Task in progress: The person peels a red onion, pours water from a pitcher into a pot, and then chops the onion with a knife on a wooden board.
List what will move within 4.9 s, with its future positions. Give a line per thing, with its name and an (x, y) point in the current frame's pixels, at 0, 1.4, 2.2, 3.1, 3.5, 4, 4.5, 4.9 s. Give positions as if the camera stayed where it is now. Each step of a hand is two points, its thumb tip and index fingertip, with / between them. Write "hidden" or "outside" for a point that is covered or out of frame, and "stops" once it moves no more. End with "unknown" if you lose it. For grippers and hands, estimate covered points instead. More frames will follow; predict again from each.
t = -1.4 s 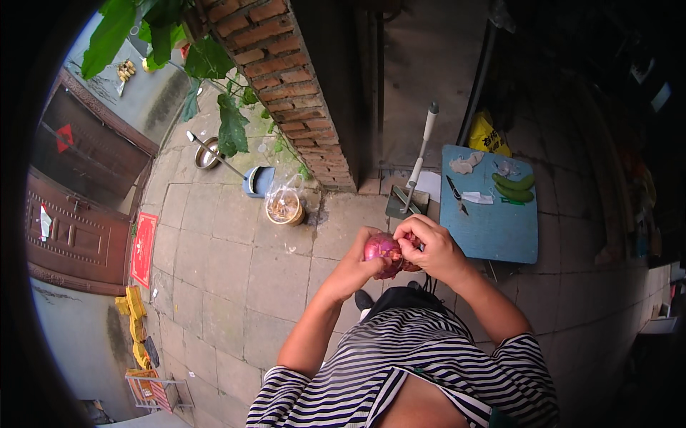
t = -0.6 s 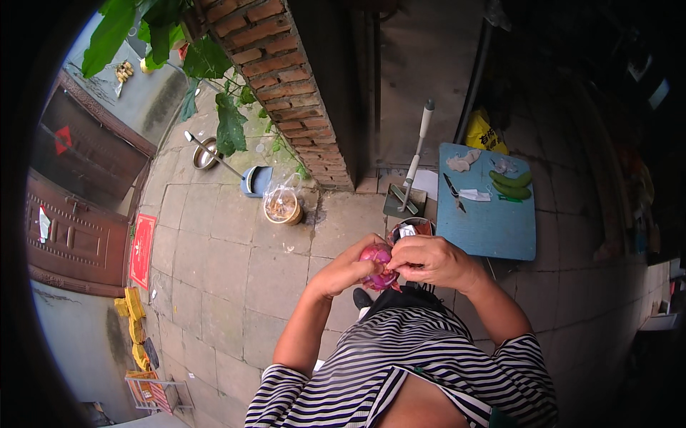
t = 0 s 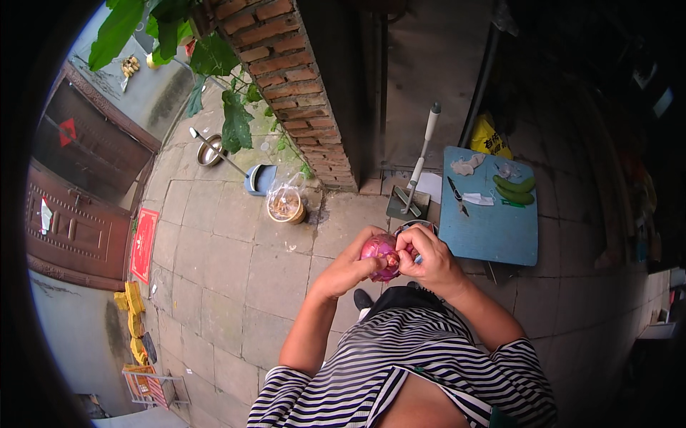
red onion: (381, 257) (380, 240) (365, 238) (384, 242) (385, 244) (384, 249) (353, 240) (360, 255)
left hand: (382, 262)/(387, 241) (384, 245)/(382, 219) (351, 231)/(362, 220) (393, 253)/(383, 222) (394, 256)/(384, 224) (381, 255)/(383, 228) (338, 242)/(354, 229) (351, 256)/(358, 241)
right hand: (404, 253)/(404, 244) (402, 232)/(404, 226) (419, 232)/(420, 230) (406, 239)/(406, 231) (407, 238)/(411, 235) (415, 226)/(417, 225) (436, 216)/(434, 213) (428, 236)/(428, 236)

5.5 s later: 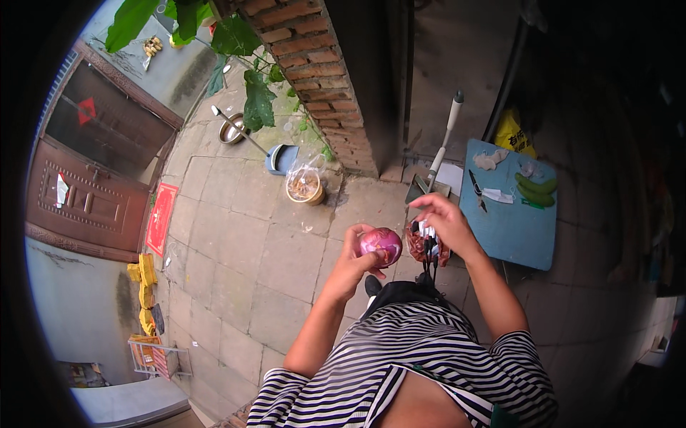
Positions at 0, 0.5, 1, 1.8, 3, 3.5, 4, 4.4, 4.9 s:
red onion: (381, 247) (379, 254) (377, 257) (375, 250) (397, 236) (393, 230) (391, 227) (392, 234) (392, 235)
left hand: (382, 253)/(378, 231) (386, 254)/(385, 238) (386, 258)/(385, 245) (379, 249)/(382, 235) (398, 243)/(398, 216) (392, 233)/(389, 210) (394, 235)/(393, 210) (382, 235)/(389, 214) (386, 233)/(392, 216)
right hand: (426, 216)/(415, 206) (399, 250)/(394, 235) (398, 249)/(405, 249) (395, 243)/(390, 231) (420, 209)/(417, 201) (440, 193)/(430, 196) (408, 229)/(407, 214) (414, 221)/(405, 220) (425, 212)/(417, 211)

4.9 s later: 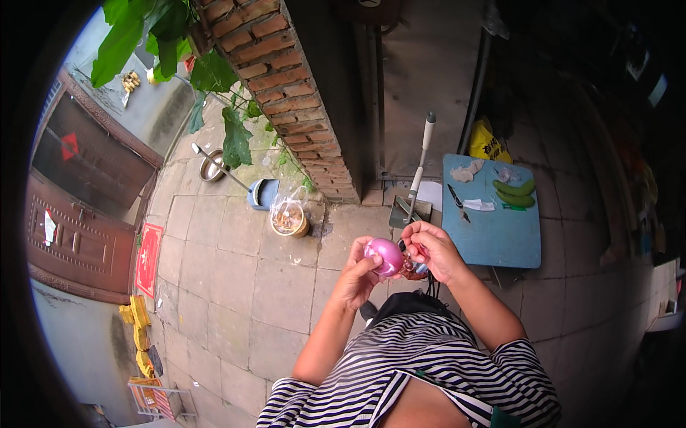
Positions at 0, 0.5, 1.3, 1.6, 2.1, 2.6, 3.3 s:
red onion: (383, 258) (382, 257) (385, 267) (383, 268) (390, 255) (389, 241) (390, 258)
left hand: (377, 256)/(380, 239) (397, 270)/(380, 237) (391, 279)/(384, 238) (385, 275)/(382, 235) (391, 261)/(386, 224) (400, 246)/(392, 221) (390, 275)/(396, 237)
right hand: (412, 232)/(404, 232) (393, 255)/(392, 247) (404, 268)/(400, 258) (400, 269)/(395, 257) (403, 240)/(397, 236) (407, 238)/(409, 235) (401, 257)/(395, 250)

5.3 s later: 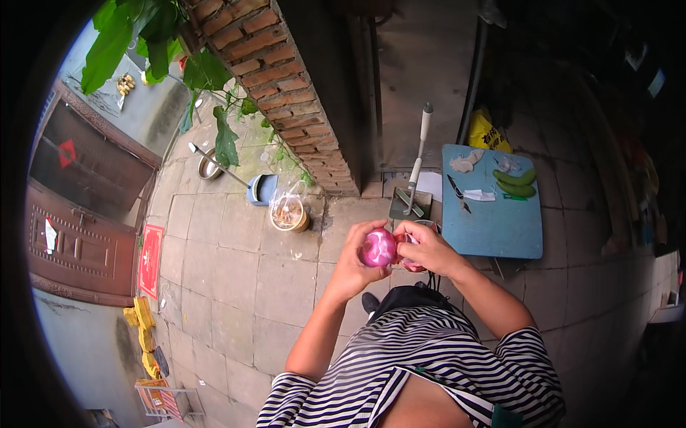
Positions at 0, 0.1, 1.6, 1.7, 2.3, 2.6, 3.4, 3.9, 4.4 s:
red onion: (377, 248) (377, 245) (370, 244) (369, 243) (371, 245) (370, 246) (361, 246) (366, 244) (367, 245)
left hand: (386, 270)/(384, 225) (390, 263)/(380, 223) (374, 258)/(357, 213) (373, 257)/(354, 212) (364, 264)/(370, 224) (365, 264)/(369, 224) (379, 273)/(360, 222) (376, 265)/(362, 220) (380, 271)/(366, 223)
right hand: (397, 249)/(395, 244) (396, 245)/(396, 241) (381, 241)/(379, 230) (382, 243)/(381, 231) (387, 243)/(384, 238) (387, 243)/(383, 240) (391, 230)/(396, 230) (380, 247)/(384, 239) (388, 242)/(387, 241)

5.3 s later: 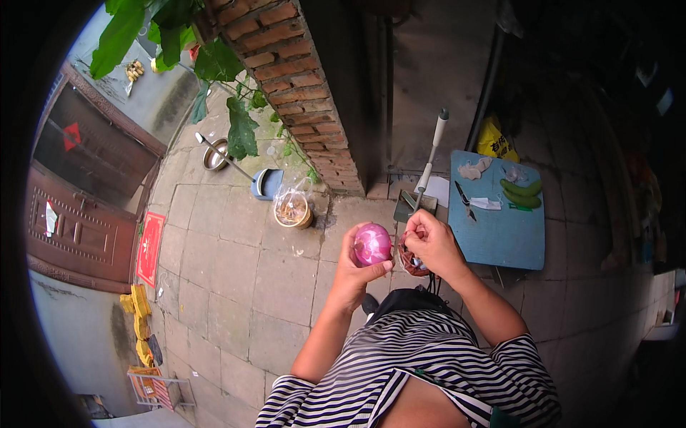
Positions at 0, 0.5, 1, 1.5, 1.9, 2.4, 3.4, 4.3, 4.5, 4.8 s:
left hand: (392, 266)/(370, 226) (395, 263)/(369, 220) (396, 268)/(369, 223) (389, 267)/(363, 226) (390, 266)/(365, 231) (346, 251)/(384, 241) (365, 244)/(390, 239) (350, 240)/(392, 234) (362, 243)/(389, 231) (366, 241)/(391, 246)
right hand: (406, 236)/(411, 234) (395, 240)/(398, 241) (395, 250)/(396, 244) (395, 257)/(395, 247) (397, 251)/(393, 245) (396, 244)/(397, 240) (387, 253)/(393, 245) (413, 238)/(417, 232) (429, 233)/(428, 230) (405, 236)/(404, 224)

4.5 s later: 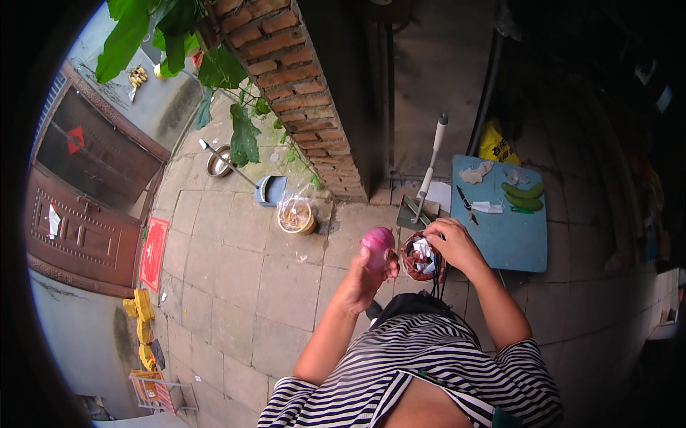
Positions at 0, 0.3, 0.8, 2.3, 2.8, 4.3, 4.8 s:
red onion: (376, 248) (381, 251) (386, 269) (370, 257) (357, 256) (583, 299) (620, 282)
left hand: (364, 246)/(391, 235) (368, 244)/(393, 249) (380, 255)/(396, 272) (340, 239)/(390, 264) (330, 237)/(379, 257) (590, 281)/(589, 300) (626, 271)/(623, 285)
right hand: (430, 237)/(430, 234) (407, 240)/(405, 227) (402, 255)/(397, 249) (401, 252)/(400, 246) (414, 237)/(418, 233) (521, 410)/(526, 408) (545, 407)/(547, 405)

